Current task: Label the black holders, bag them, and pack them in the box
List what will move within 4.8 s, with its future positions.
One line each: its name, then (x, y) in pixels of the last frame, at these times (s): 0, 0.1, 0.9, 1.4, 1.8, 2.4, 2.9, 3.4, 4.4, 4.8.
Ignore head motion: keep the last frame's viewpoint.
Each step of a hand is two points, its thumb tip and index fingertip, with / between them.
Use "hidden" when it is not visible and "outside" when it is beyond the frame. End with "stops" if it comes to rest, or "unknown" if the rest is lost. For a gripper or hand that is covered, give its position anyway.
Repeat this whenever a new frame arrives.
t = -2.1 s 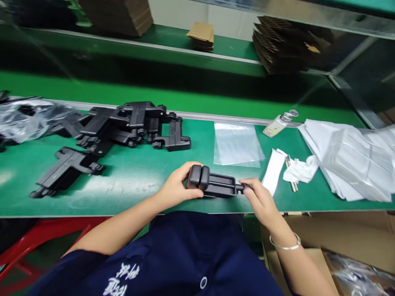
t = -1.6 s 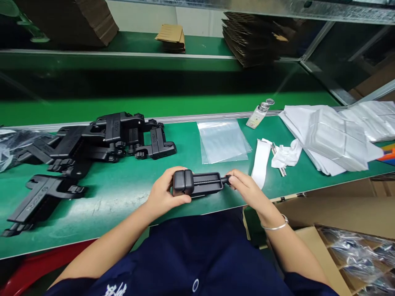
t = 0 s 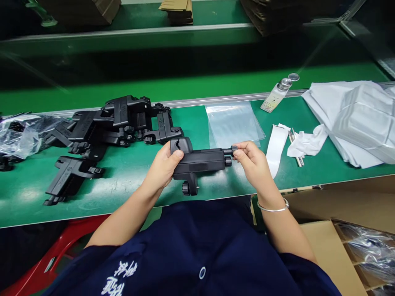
black plastic holder: (197, 163) (196, 158) (208, 157) (203, 152) (193, 146) (224, 169) (228, 163) (219, 162) (193, 157) (194, 156)
white label backing strip: (276, 148) (276, 148) (276, 148) (276, 148) (276, 148) (276, 148) (276, 148) (276, 148) (271, 154) (255, 169)
left hand: (183, 149)/(186, 146) (180, 141)/(185, 144) (184, 141)/(191, 142) (171, 132)/(185, 137) (168, 127)/(190, 133) (211, 144)/(217, 139) (202, 181)/(202, 146) (192, 153)/(203, 161) (189, 143)/(185, 133) (240, 147)/(239, 148)
right hand: (234, 149)/(232, 149) (234, 145)/(232, 144) (231, 154)/(228, 154) (231, 157)/(225, 149) (216, 172)/(218, 151) (224, 165)/(216, 155) (243, 175)/(241, 152) (234, 164)/(234, 157) (282, 135)/(285, 130) (257, 152)/(256, 145)

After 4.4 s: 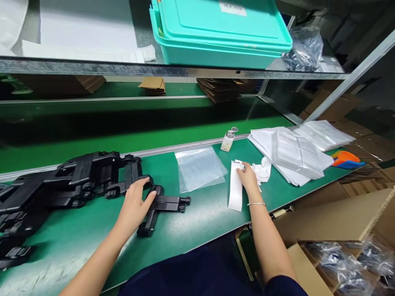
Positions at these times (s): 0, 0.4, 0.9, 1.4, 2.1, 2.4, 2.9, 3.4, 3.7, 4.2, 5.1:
black plastic holder: (160, 204) (162, 203) (162, 203) (162, 203) (162, 203) (162, 203) (168, 209) (166, 210) stops
white label backing strip: (236, 186) (219, 205) (206, 221) (211, 193) (208, 184) stops
small sticker label: hidden (207, 174) (213, 182) (238, 181) (179, 204) (174, 207) (175, 207) (169, 212) stops
left hand: (155, 190)/(152, 180) (200, 187)/(201, 187) (210, 191)/(214, 192) (203, 185)/(206, 179) (169, 208)/(174, 213) (163, 211)/(169, 216) (153, 209)/(162, 195) (156, 211)/(163, 197) (156, 211)/(163, 197) (155, 211)/(162, 198) (155, 218)/(160, 199)
right hand: (238, 168)/(240, 164) (217, 188)/(216, 181) (216, 187)/(214, 187) (240, 182)/(238, 183) (187, 202)/(187, 205) (181, 205)/(182, 208) (182, 201)/(183, 206) (174, 205)/(175, 210) stops

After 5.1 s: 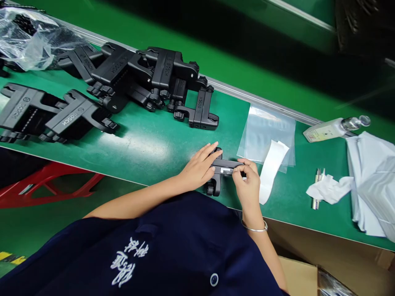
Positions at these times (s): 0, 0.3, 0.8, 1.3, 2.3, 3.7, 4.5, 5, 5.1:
left hand: (211, 167)/(221, 152) (212, 167)/(221, 153) (212, 167)/(221, 153) (211, 167)/(222, 153) (212, 167)/(222, 153) (217, 182)/(223, 174) (217, 183)/(225, 177) (219, 183)/(228, 176) (221, 184)/(230, 176)
right hand: (236, 170)/(234, 173) (235, 169)/(233, 173) (235, 170)/(233, 173) (235, 171)/(233, 173) (235, 171)/(233, 174) (238, 175)/(237, 166) stops

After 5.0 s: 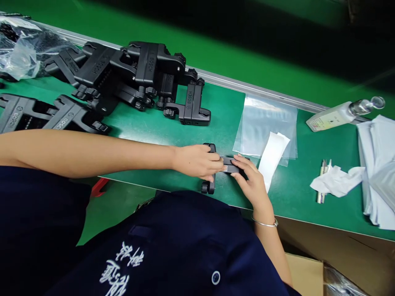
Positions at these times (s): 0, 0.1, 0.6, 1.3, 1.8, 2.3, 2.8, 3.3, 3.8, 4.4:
black plastic holder: (221, 164) (222, 165) (222, 167) (222, 168) (222, 169) (219, 172) (216, 169) (229, 169) (249, 191) (258, 196)
small sticker label: (224, 168) (224, 168) (222, 170) (223, 171) (220, 172) (218, 173) (218, 172) (231, 172) hidden hidden
left hand: (214, 181)/(223, 172) (215, 182)/(225, 173) (210, 181)/(221, 180) (210, 182)/(217, 179) (225, 172)/(233, 153) (220, 167)/(237, 152) (201, 153)/(205, 144) (217, 157)/(220, 138) (240, 173)/(237, 170) (255, 159)/(243, 158)
right hand: (233, 172)/(230, 161) (233, 173)/(230, 161) (231, 175)/(228, 164) (231, 175)/(228, 165) (230, 176)/(229, 165) (237, 182)/(241, 164) (236, 180)/(238, 160) (241, 182)/(235, 172) (266, 192)/(253, 184) (275, 196)/(261, 188)

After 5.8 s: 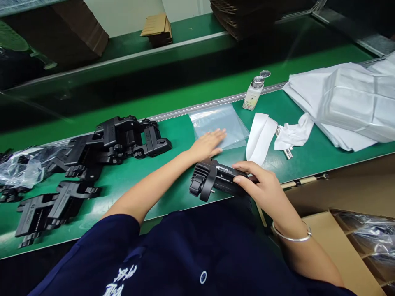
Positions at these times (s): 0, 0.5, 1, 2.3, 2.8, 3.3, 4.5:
black plastic holder: (220, 178) (224, 177) (249, 170) (227, 160) (206, 163) hidden (249, 215)
small sticker label: hidden hidden (261, 179) hidden (208, 161) hidden hidden
clear plastic bag: (216, 127) (214, 136) (214, 148) (192, 151) (207, 166) hidden (257, 211)
left hand: (223, 149)/(226, 137) (221, 174)/(228, 160) (227, 178)/(234, 165) (223, 170)/(229, 166) (252, 200)/(266, 202) unknown
right hand: (235, 176)/(231, 169) (242, 175)/(238, 168) (261, 189)/(282, 179) (234, 173)/(236, 163) (216, 166)/(215, 153) unknown

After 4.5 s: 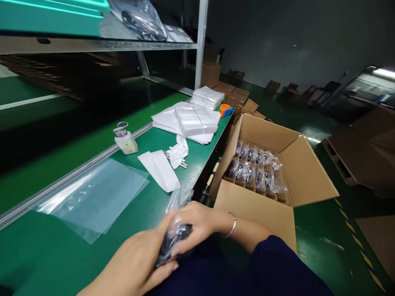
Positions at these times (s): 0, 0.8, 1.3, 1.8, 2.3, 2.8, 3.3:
black plastic holder: (173, 241) (283, 191) (281, 191) (264, 186) hidden hidden hidden
white label backing strip: (160, 169) (160, 169) (160, 169) (160, 169) (130, 196) (102, 222) (90, 238)
clear plastic bag: (175, 230) (288, 185) (279, 185) (263, 183) hidden hidden hidden
left hand: (175, 255)/(174, 209) (166, 228)/(173, 216) (164, 233)/(172, 221) (150, 233)/(157, 219) (127, 244)/(113, 215) outside outside
right hand: (166, 257)/(170, 237) (282, 169)/(283, 171) (277, 170)/(279, 178) (256, 160)/(253, 153) (122, 226)/(133, 220) (101, 187)/(106, 186) (121, 166)/(131, 169)

